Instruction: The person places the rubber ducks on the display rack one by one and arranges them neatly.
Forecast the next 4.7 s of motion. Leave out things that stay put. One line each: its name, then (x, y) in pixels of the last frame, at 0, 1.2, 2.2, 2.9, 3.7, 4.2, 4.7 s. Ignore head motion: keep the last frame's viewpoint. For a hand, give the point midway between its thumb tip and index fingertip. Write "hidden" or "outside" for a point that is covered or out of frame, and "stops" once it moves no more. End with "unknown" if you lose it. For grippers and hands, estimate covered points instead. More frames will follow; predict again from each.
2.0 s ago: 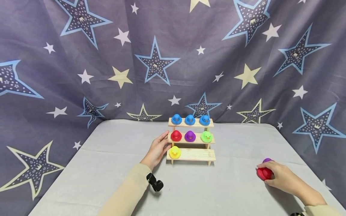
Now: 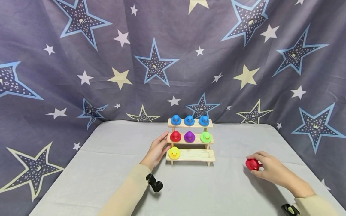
red rubber duck: (253, 164) (205, 157) (191, 153) stops
right hand: (245, 164) (199, 156) (185, 153) (184, 153) (186, 153) (194, 154) (211, 152)

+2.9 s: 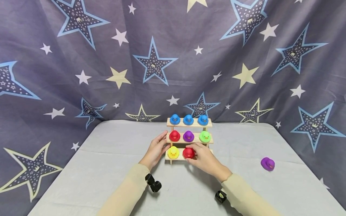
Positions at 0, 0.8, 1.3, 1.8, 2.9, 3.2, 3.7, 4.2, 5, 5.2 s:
right hand: (183, 153) (185, 153) (193, 153) (210, 152) (252, 154) (256, 158) (259, 162) stops

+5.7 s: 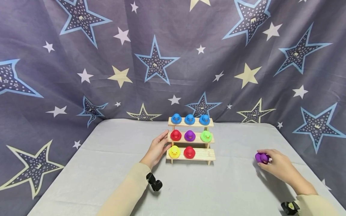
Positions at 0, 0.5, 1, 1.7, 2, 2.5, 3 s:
purple rubber duck: (262, 158) (247, 155) (230, 154) (212, 153) (210, 153) stops
right hand: (253, 157) (238, 154) (223, 153) (205, 153) (203, 152) stops

